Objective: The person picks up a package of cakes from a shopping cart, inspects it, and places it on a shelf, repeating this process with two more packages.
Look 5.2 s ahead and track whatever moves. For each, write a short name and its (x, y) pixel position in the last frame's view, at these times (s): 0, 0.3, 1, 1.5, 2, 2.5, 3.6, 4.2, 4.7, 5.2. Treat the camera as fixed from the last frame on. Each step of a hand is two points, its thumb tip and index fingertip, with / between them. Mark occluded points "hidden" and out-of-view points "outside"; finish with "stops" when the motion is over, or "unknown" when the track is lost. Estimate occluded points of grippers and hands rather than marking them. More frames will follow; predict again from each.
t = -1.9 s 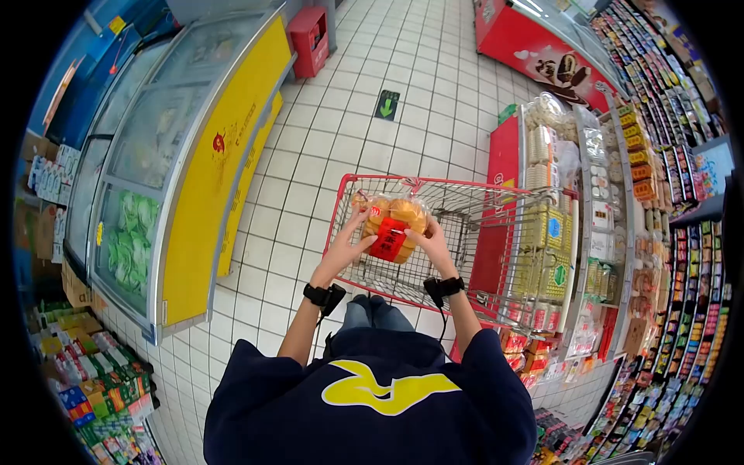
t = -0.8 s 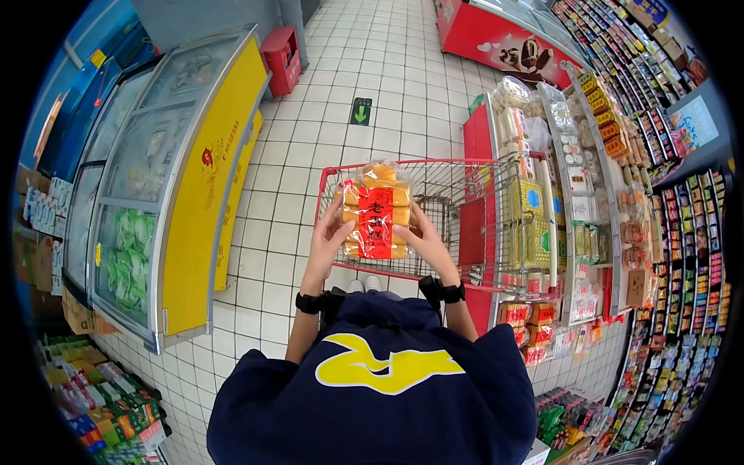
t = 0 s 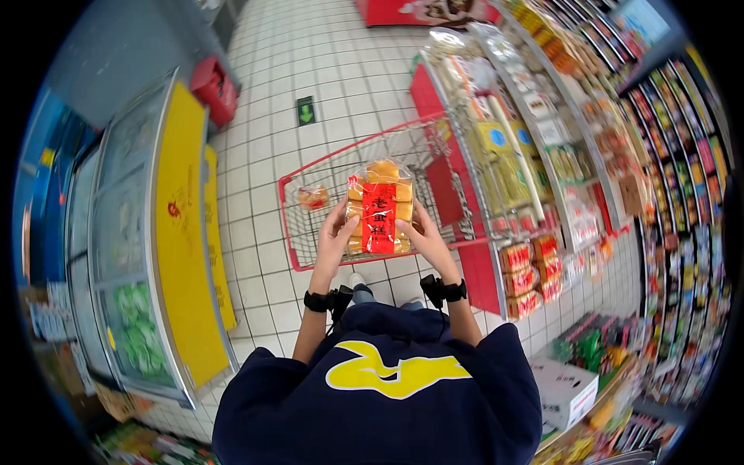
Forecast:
bag of cakes with red label: (379, 212) (487, 242) (568, 337) (576, 327) (573, 313) (564, 296) (558, 290) stops
left hand: (356, 217)/(349, 195) (482, 240)/(481, 216) (573, 332)/(579, 318) (583, 319)/(586, 309) (580, 308)/(583, 298) (570, 292)/(568, 284) (559, 292)/(559, 282) (558, 294)/(561, 283) (552, 299)/(558, 289) (559, 292)/(561, 285)
right hand: (400, 221)/(408, 191) (507, 260)/(518, 238) (578, 356)/(583, 346) (585, 341)/(586, 337) (579, 320)/(577, 323) (570, 303)/(568, 303) (576, 291)/(564, 293) (571, 283)/(567, 283) (569, 291)/(570, 294) (567, 293)/(566, 300)

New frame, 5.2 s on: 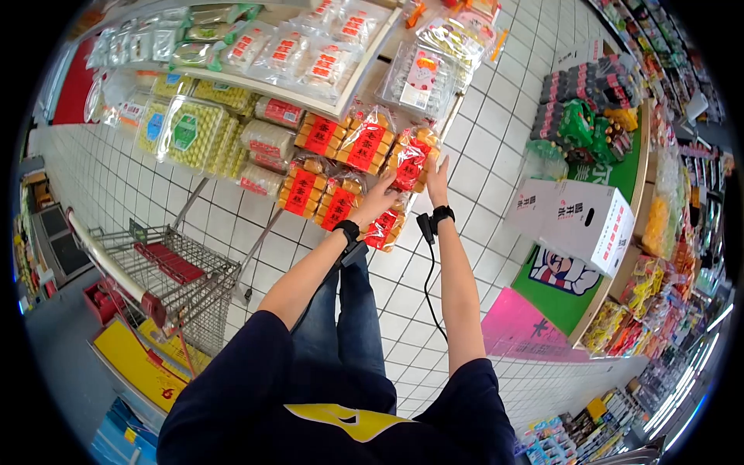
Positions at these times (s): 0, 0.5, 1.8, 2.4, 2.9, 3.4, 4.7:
bag of cakes with red label: (172, 324) (172, 324) (172, 324) (172, 324) (172, 324) (172, 324) (133, 397)
left hand: (396, 189)/(395, 167) (298, 276)/(300, 271) (187, 412)/(190, 409) (171, 410)/(172, 406) (162, 362)/(163, 358) (170, 343)/(170, 341) (135, 418)/(126, 412)
right hand: (431, 155)/(449, 153) (396, 224)/(391, 225) (181, 391)/(194, 395) (153, 395)/(158, 395) (156, 356)/(154, 334) (170, 332)/(161, 314) (118, 404)/(116, 390)

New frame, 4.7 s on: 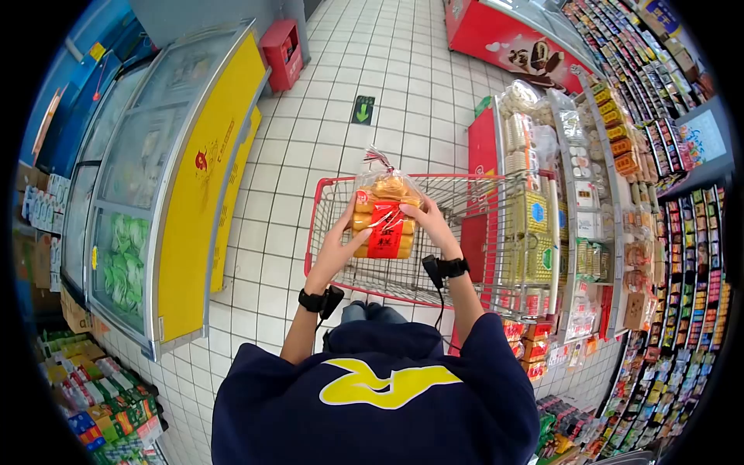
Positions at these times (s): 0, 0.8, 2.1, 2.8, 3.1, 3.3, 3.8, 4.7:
bag of cakes with red label: (384, 221) (410, 249) (441, 283) (538, 367) (543, 395) (540, 398) (528, 388) (527, 342)
left hand: (368, 230)/(356, 194) (393, 261)/(377, 221) (427, 281)/(425, 249) (539, 363)/(547, 343) (548, 389)/(556, 374) (545, 395)/(553, 381) (533, 380)/(534, 370) (525, 339)/(527, 329)
right hand: (403, 203)/(402, 191) (427, 278)/(452, 226) (450, 307)/(481, 272) (537, 385)/(557, 371) (543, 408)/(558, 400) (538, 411)/(548, 403) (527, 399)/(530, 394) (524, 349)/(523, 350)

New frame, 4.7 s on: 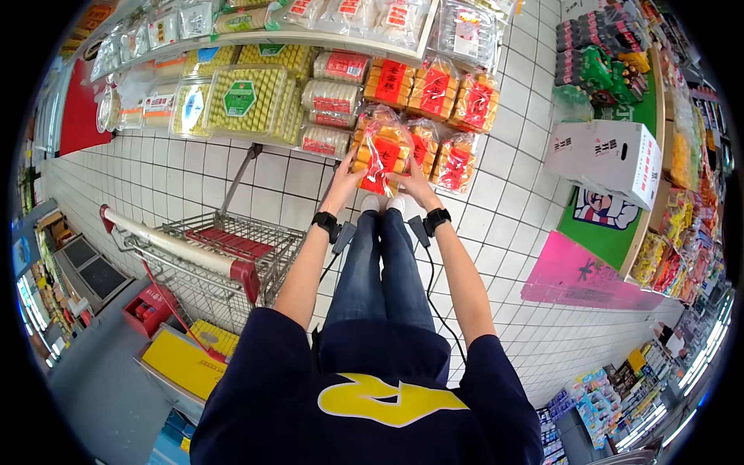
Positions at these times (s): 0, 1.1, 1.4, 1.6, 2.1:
bag of cakes with red label: (381, 155) (376, 137) stops
left hand: (367, 167)/(358, 147) (358, 150)/(354, 134) (359, 150)/(354, 132) (360, 150)/(356, 133) (355, 166)/(351, 151)
right hand: (388, 172)/(405, 151) (382, 152)/(399, 133) (383, 151)/(399, 131) (382, 150)/(401, 134) (409, 139)/(416, 128)

